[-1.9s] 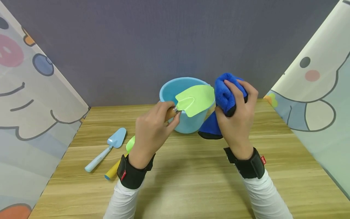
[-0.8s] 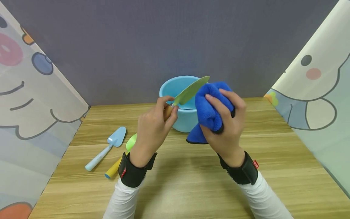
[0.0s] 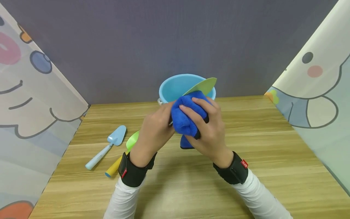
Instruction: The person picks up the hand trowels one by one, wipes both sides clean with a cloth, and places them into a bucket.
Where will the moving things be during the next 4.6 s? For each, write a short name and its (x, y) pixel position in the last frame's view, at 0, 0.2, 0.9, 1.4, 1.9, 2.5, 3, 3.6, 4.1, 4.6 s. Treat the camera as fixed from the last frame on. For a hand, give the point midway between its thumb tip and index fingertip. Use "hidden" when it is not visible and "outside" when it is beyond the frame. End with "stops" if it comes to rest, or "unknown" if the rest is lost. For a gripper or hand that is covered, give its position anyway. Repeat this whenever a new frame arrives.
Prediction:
light green trowel with wooden handle: (196, 89) (196, 89) (198, 88) (198, 87) (200, 87) (202, 86) (206, 85) (186, 104) stops
blue cloth with black trim: (189, 116) (190, 116) (192, 114) (193, 113) (194, 114) (197, 113) (200, 112) (204, 109) (207, 108) (209, 107)
right hand: (181, 117) (181, 116) (184, 114) (185, 112) (186, 113) (189, 112) (192, 109) (197, 105) unknown

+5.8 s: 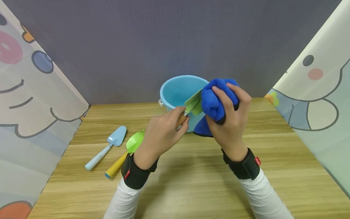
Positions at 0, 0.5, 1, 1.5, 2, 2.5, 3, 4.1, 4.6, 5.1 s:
light green trowel with wooden handle: (191, 106) (191, 106) (190, 106) (190, 105) (187, 103) (186, 105) (189, 106) (204, 91) (211, 92) (199, 102)
blue cloth with black trim: (217, 105) (220, 103) (223, 102) (228, 101) (226, 101) (227, 101) (232, 99) (192, 121) (195, 119) (198, 118)
left hand: (186, 116) (186, 116) (185, 115) (184, 113) (181, 111) (180, 110) (182, 113) (177, 112) (180, 112) (183, 111)
right hand: (212, 96) (217, 93) (221, 92) (229, 90) (227, 90) (227, 90) (232, 90) (186, 117) (189, 115) (194, 111)

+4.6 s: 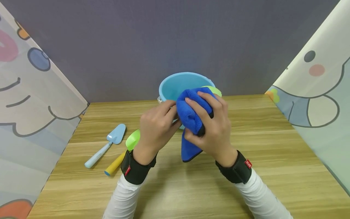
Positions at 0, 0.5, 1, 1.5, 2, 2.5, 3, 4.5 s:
light green trowel with wooden handle: (211, 89) (199, 100) (187, 109) (189, 107) (188, 106) (184, 102) (178, 101) (188, 105)
blue cloth with black trim: (195, 117) (197, 116) (203, 114) (210, 111) (213, 109) (220, 105) (222, 104) (224, 105)
left hand: (179, 110) (182, 110) (183, 109) (182, 108) (180, 107) (175, 107) (171, 106) (189, 101)
right hand: (188, 113) (194, 110) (199, 106) (209, 97) (214, 93) (223, 89) (226, 86) (226, 86)

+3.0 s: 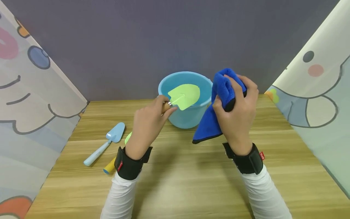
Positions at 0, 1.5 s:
light green trowel with wooden handle: (177, 100) (187, 104)
left hand: (170, 105) (188, 100)

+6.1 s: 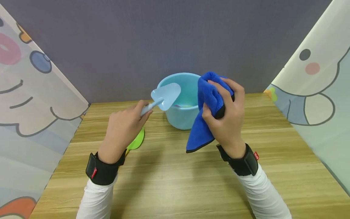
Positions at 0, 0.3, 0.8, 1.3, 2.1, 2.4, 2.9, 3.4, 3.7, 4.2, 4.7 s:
blue cloth with black trim: hidden (207, 110) (191, 118) (186, 114) (191, 110) (191, 110) (195, 108) (197, 105) (201, 103) (207, 101) (211, 101)
light blue trowel: hidden (171, 99) (182, 89) (193, 84) (189, 99) (187, 100) (180, 104) (182, 102) (183, 99) stops

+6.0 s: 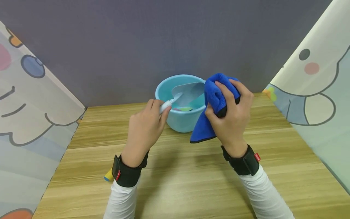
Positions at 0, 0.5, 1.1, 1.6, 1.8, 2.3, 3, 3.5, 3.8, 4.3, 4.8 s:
blue cloth with black trim: (216, 105) (217, 105) (219, 107) (196, 119) (188, 122) (189, 120) (197, 118) (201, 117) (205, 117) (209, 114) (213, 112)
light blue trowel: (174, 99) (173, 101) (174, 105) (176, 107) (169, 108) (185, 93) (181, 111) (183, 112) stops
left hand: (164, 107) (163, 107) (166, 110) (169, 111) (168, 109) (169, 108) (176, 110) stops
right hand: (216, 92) (218, 92) (222, 94) (193, 112) (182, 117) (183, 117) (195, 112) (199, 110) (203, 109) (209, 103) (215, 99)

